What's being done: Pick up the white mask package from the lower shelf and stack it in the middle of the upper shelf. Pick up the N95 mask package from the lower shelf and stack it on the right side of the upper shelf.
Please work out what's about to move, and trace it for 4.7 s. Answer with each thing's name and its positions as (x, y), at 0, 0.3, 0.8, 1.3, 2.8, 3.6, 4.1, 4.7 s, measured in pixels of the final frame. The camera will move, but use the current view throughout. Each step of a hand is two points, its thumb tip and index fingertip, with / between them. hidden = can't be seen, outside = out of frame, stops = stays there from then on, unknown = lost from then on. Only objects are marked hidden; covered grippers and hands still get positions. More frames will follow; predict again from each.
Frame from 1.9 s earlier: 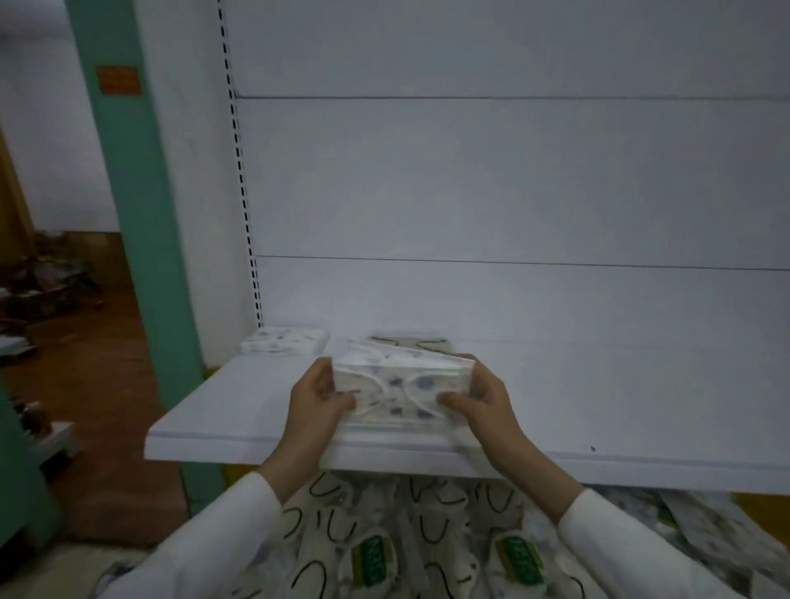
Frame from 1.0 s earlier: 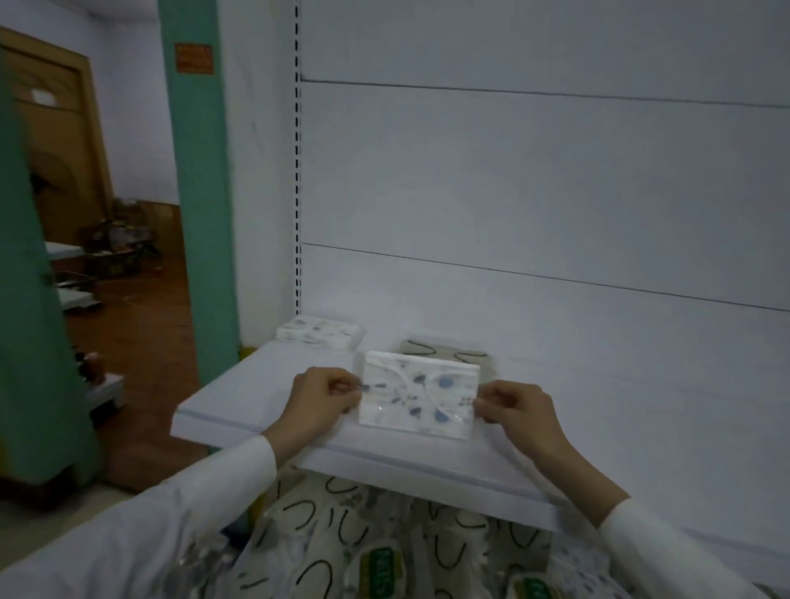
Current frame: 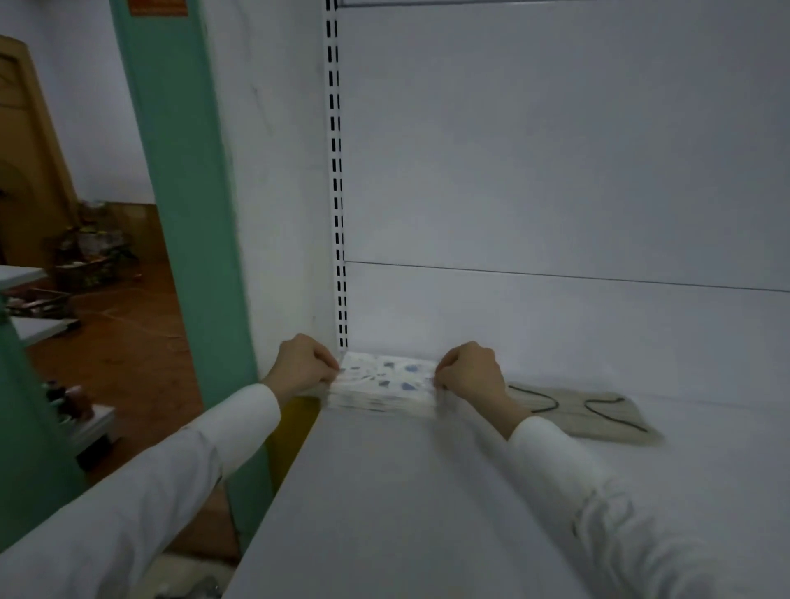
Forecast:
left hand: (334, 375)/(337, 367) (332, 348)/(331, 338) (451, 499)/(447, 471) outside outside outside outside outside
right hand: (442, 376)/(438, 373) (454, 358)/(455, 349) (616, 529)/(590, 503) outside outside outside outside outside

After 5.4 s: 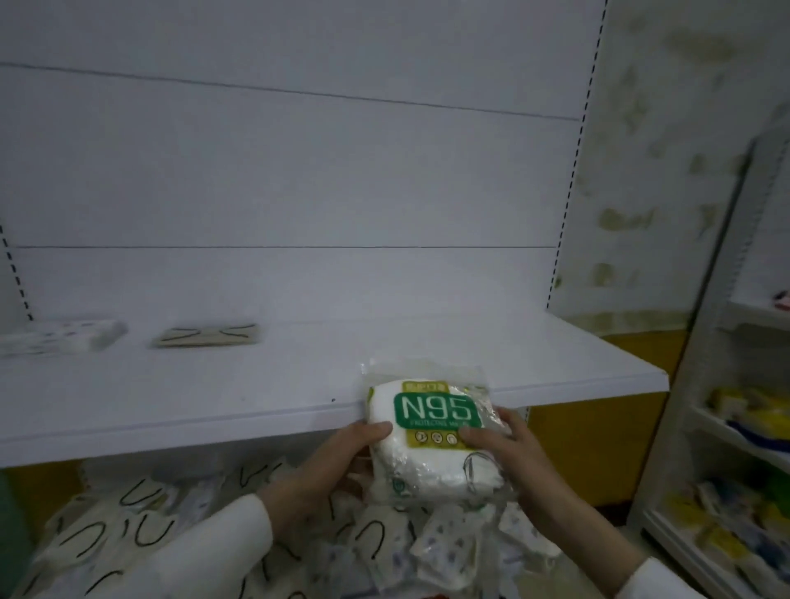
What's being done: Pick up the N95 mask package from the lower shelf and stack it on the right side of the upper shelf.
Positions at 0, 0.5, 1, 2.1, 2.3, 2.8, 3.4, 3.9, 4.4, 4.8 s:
N95 mask package: (436, 430) (385, 331) (366, 317) stops
N95 mask package: hidden (386, 363) (366, 339) stops
blue-patterned mask packet: (447, 543) (447, 543) (447, 543) (447, 543) (447, 543) (447, 543) (450, 543) (453, 538) (465, 527) (468, 521)
blue-patterned mask packet: (527, 529) (527, 529) (527, 529) (527, 529) (527, 529) (527, 529) (527, 529) (527, 529) (527, 529) (541, 507)
left hand: (396, 426)/(402, 437) (345, 315)/(345, 335) (314, 328)/(312, 331) (384, 380)/(390, 381) (432, 491)/(436, 492) outside (323, 576)/(331, 575) (456, 546)/(451, 545) (460, 539)/(462, 524) (465, 532)/(466, 516)
right hand: (452, 441)/(472, 408) (400, 326)/(410, 327) (377, 309)/(393, 308) (411, 333)/(402, 324) (435, 450)/(426, 452) (472, 572)/(469, 577) (457, 558)/(460, 573) (471, 564)/(471, 560) (525, 509)/(553, 530) (532, 518)/(572, 526)

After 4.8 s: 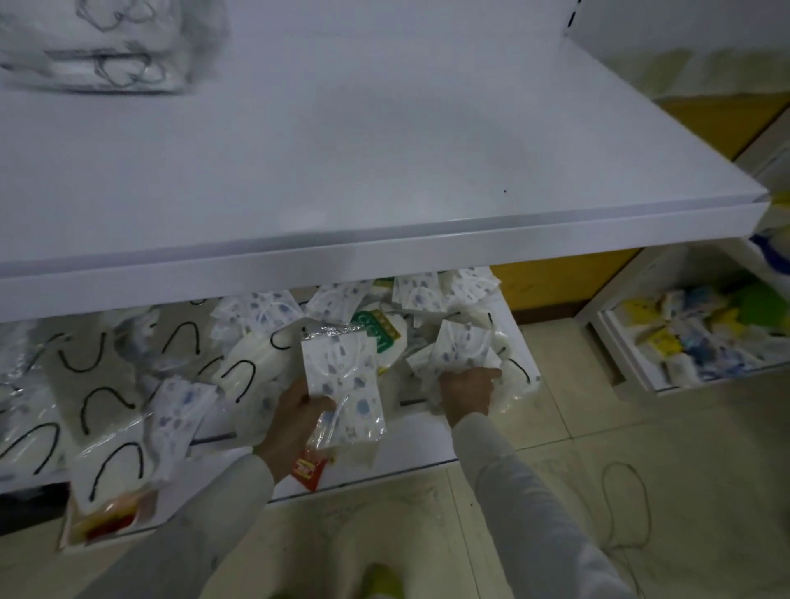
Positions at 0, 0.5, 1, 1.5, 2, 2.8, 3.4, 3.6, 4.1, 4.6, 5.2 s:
blue-patterned mask packet: (343, 387) (357, 391) (346, 376) (360, 407) (345, 404) (365, 363) hidden hidden hidden hidden hidden
blue-patterned mask packet: (464, 351) (473, 349) (467, 343) (459, 337) (468, 314) (392, 345) (229, 145) (227, 94) (243, 131) outside hidden
left hand: (333, 403)/(339, 383) (344, 405)/(353, 380) (332, 391)/(340, 366) (345, 420)/(358, 392) (337, 420)/(343, 394) (385, 357)/(379, 334) (124, 175)/(87, 99) (152, 126)/(115, 44) (114, 140)/(108, 127) outside unknown
right hand: (446, 367)/(495, 375) (472, 373)/(483, 377) (469, 357)/(496, 355) (459, 356)/(483, 363) (465, 345)/(476, 341) (411, 374)/(430, 345) (337, 109)/outside (287, 9)/outside (327, 104)/(346, 71) outside unknown

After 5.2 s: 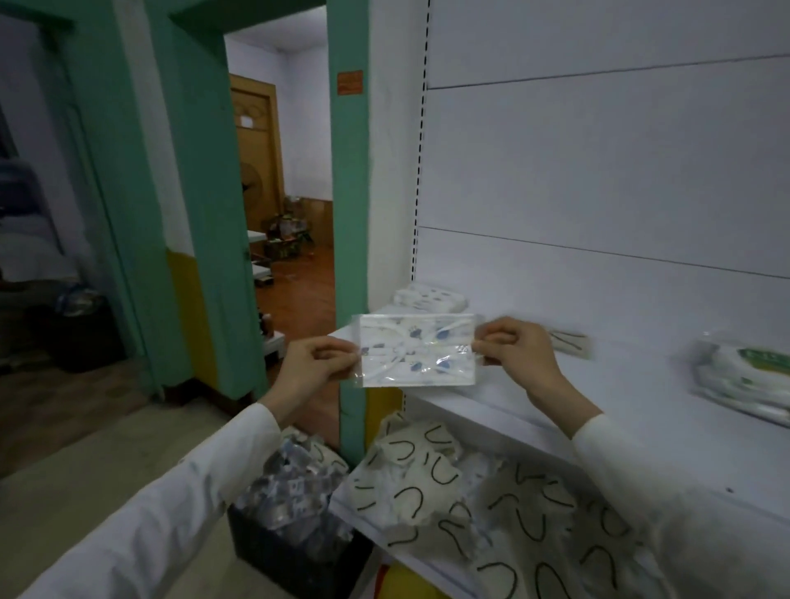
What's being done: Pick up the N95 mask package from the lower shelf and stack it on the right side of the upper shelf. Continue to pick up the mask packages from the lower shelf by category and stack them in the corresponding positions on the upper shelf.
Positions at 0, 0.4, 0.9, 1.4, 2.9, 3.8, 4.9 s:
blue-patterned mask packet: (417, 350) (428, 284) (432, 276) (430, 292) stops
white mask packet with black loops: hidden hidden hidden hidden (402, 468) (398, 484) (426, 488)
white mask packet with black loops: hidden hidden hidden hidden hidden (431, 469) (412, 476)
left hand: (355, 360)/(356, 350) (384, 282)/(385, 274) (397, 264)/(401, 256) (403, 280)/(403, 284) (393, 523)/(392, 524) (354, 496)/(356, 499) (407, 480)/(393, 478)
right hand: (472, 348)/(475, 335) (469, 293)/(471, 284) (462, 285)/(473, 277) (458, 292)/(458, 295) (461, 578)/(446, 567) (415, 492)/(432, 499) (453, 518)/(453, 506)

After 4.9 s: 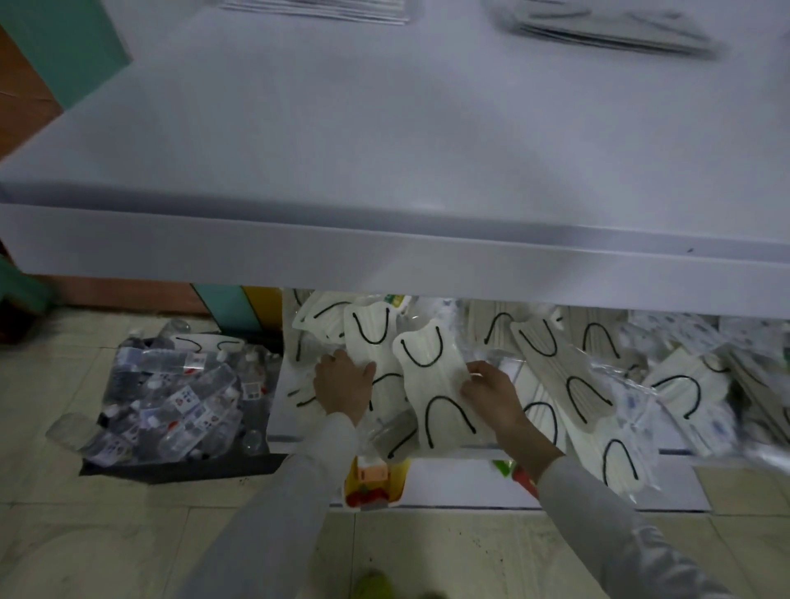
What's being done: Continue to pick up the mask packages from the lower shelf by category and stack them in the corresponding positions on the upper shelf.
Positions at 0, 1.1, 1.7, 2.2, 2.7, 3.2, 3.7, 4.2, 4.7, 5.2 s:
white mask packet with black loops: (438, 385) (370, 420) (211, 378) (306, 384) hidden hidden hidden hidden hidden hidden
white mask packet with black loops: (330, 314) (330, 314) (343, 297) (357, 344) (438, 406) (757, 560) hidden outside (568, 2) (597, 4)
left hand: (370, 361)/(346, 364) (368, 396)/(363, 378) (198, 374)/(189, 350) (294, 368)/(291, 349) (420, 400)/(403, 368) (674, 495)/(645, 387) unknown
right hand: (465, 388)/(457, 372) (383, 350)/(376, 324) (334, 321)/(335, 327) (373, 370)/(384, 346) (458, 422)/(477, 374) (743, 486)/outside unknown

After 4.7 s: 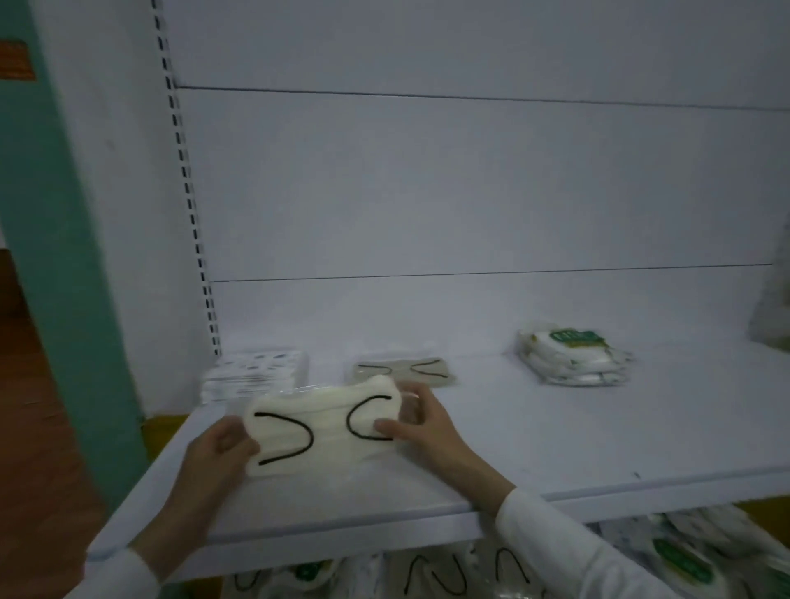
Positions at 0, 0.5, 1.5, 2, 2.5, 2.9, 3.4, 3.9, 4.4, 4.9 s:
white mask packet with black loops: (323, 427) (339, 421) (780, 419) outside (786, 363) (729, 347) (735, 347) (744, 350) stops
left hand: (258, 443)/(259, 445) (268, 440)/(269, 431) (696, 407)/(701, 393) outside (731, 350)/(721, 331) (694, 342)/(693, 348) (715, 343)/(694, 337) outside outside outside
right hand: (369, 426)/(388, 391) (409, 427)/(414, 414) outside outside outside (782, 345)/(766, 344) (783, 340)/(771, 338) outside outside (740, 562)/(735, 567)

